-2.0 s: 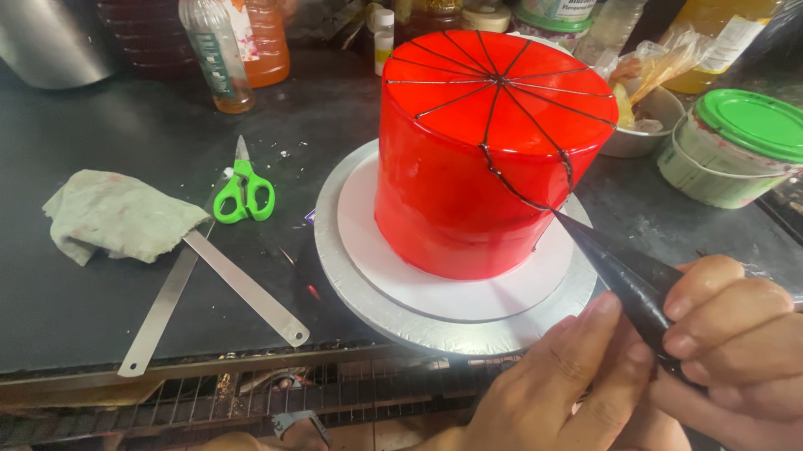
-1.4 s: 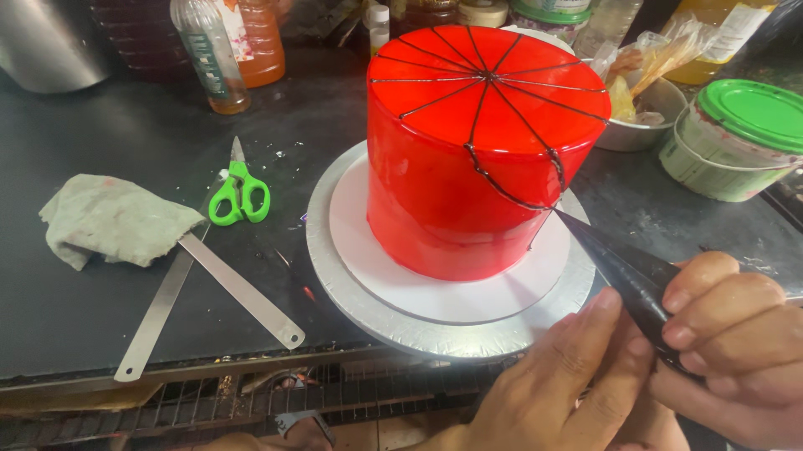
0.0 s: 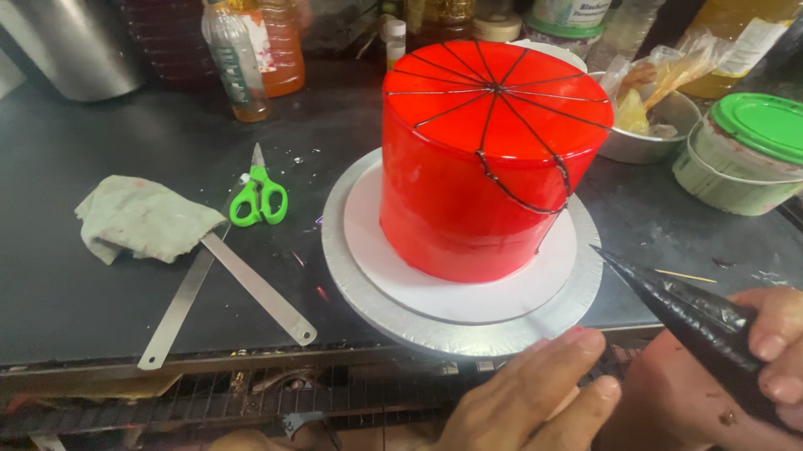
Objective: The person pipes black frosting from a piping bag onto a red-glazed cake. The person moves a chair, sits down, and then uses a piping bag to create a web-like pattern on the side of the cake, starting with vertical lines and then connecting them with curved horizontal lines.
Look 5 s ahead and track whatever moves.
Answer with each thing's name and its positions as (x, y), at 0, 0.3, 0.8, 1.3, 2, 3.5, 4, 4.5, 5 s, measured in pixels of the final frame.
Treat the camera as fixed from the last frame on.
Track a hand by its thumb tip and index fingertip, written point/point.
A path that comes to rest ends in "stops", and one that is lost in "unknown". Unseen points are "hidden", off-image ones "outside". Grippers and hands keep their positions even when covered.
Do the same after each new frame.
black frosting piping bag: (698, 321) (682, 312) (678, 308) (722, 316) (693, 313) (626, 235) (619, 241) (622, 249) (628, 259)
left hand: (591, 415)/(601, 383) (539, 429)/(523, 355) (544, 430)/(532, 358) (536, 406)/(529, 349) (547, 394)/(537, 353) (527, 414)/(517, 379) (525, 415)/(517, 383) (522, 415)/(510, 382) (514, 416)/(501, 384)
right hand: (737, 343)/(737, 356) (765, 360)/(747, 362) (764, 341)/(728, 353) (768, 347)/(769, 341) (750, 323)/(737, 345) outside/(721, 298) (753, 286)/(719, 308) (737, 284)/(718, 319) (735, 272)/(708, 316)

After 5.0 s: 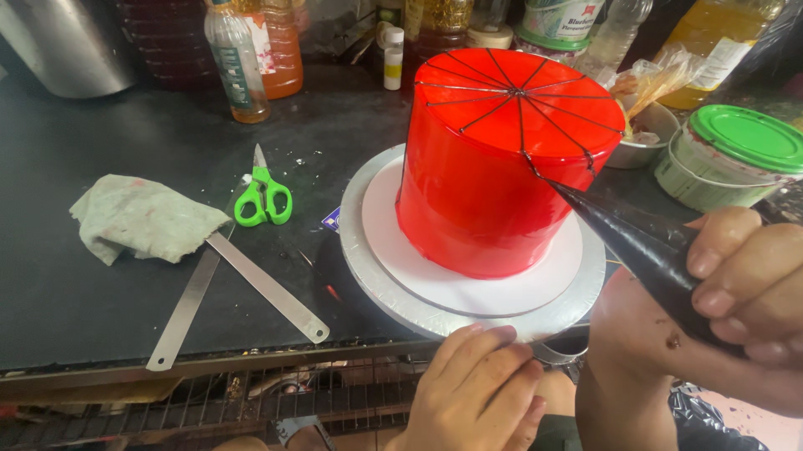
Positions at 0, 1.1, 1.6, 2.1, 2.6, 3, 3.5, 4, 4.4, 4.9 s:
black frosting piping bag: (647, 248) (642, 272) (643, 275) (640, 276) (640, 276) (640, 277) (639, 276) (644, 277) (649, 282) (660, 323)
left hand: (543, 398)/(530, 368) (522, 393)/(514, 363) (510, 388)/(501, 358) (498, 381)/(490, 351) (504, 383)/(497, 354) (501, 383)/(492, 353) (493, 378)/(485, 348) (498, 383)/(489, 355) (499, 386)/(491, 357) (484, 374)/(478, 346)
right hand: (747, 255)/(720, 296) (740, 315)/(737, 339) (740, 343)/(740, 348) (748, 346)/(735, 350) (715, 324)/(729, 341) (725, 319)/(728, 340) (705, 311)/(722, 340) (713, 311)/(721, 341) (756, 324)/(728, 343) outside/(744, 384)

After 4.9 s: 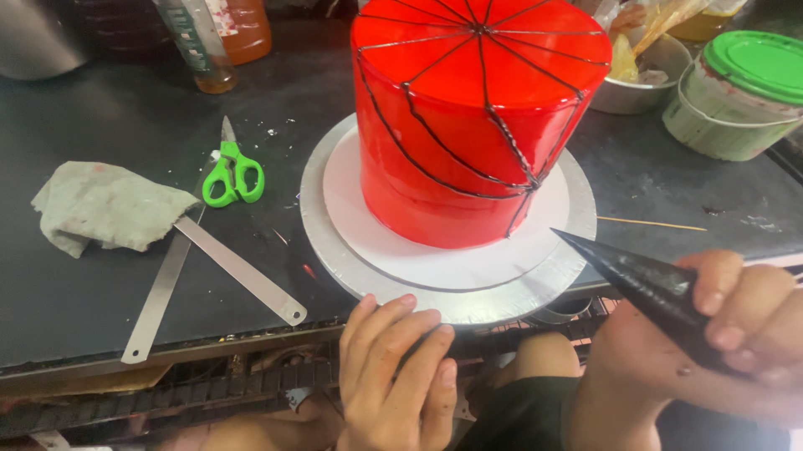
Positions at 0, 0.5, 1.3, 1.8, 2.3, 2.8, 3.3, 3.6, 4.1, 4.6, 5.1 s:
black frosting piping bag: (652, 293) (609, 288) (590, 277) (590, 274) (584, 278) (573, 286) (558, 290) (551, 292) (543, 296) (597, 306) (609, 286)
left hand: (449, 360)/(444, 330) (516, 376)/(506, 342) (594, 384)/(583, 351) (600, 394)/(589, 351) (594, 393)/(582, 350) (586, 379)/(570, 359) (572, 369)/(555, 359) (562, 380)/(551, 366) (558, 385)/(548, 368) (544, 392)/(533, 341) (551, 378)/(543, 327)
right hand: outside/(742, 359) (687, 368)/(702, 369) (565, 355)/(647, 347) (579, 355)/(654, 378) (571, 357)/(648, 369) (566, 364)/(641, 382) (557, 360)/(634, 379) (554, 368)/(636, 377) (547, 385)/(626, 383) (669, 357)/(663, 368) (730, 379)/(690, 367)

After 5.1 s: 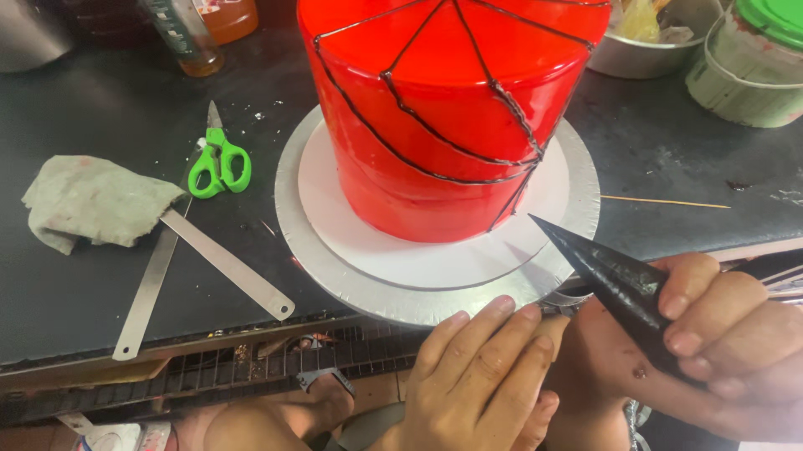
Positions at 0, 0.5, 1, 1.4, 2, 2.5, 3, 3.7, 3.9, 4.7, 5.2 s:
black frosting piping bag: (620, 283) (630, 271) (622, 244) (621, 245) (612, 259) (599, 275) (571, 287) (522, 294) (509, 299) (646, 323) (655, 326)
left hand: (549, 392)/(541, 334) (618, 404)/(608, 374) (644, 387)/(639, 345) (638, 380)/(635, 347) (624, 387)/(623, 368) (601, 401)/(607, 388) (584, 408)/(583, 395) (545, 414)/(530, 407) (529, 412)/(520, 408) (425, 385)/(399, 327) (458, 387)/(430, 324)
right hand: (760, 395)/(712, 377) (629, 342)/(706, 376) (618, 336)/(710, 360) (608, 332)/(662, 372) (623, 359)/(701, 372) (597, 354)/(681, 390) (586, 369)/(657, 369) (543, 391)/(593, 383) (528, 390)/(586, 397) outside/(743, 400) (746, 340)/(729, 365)

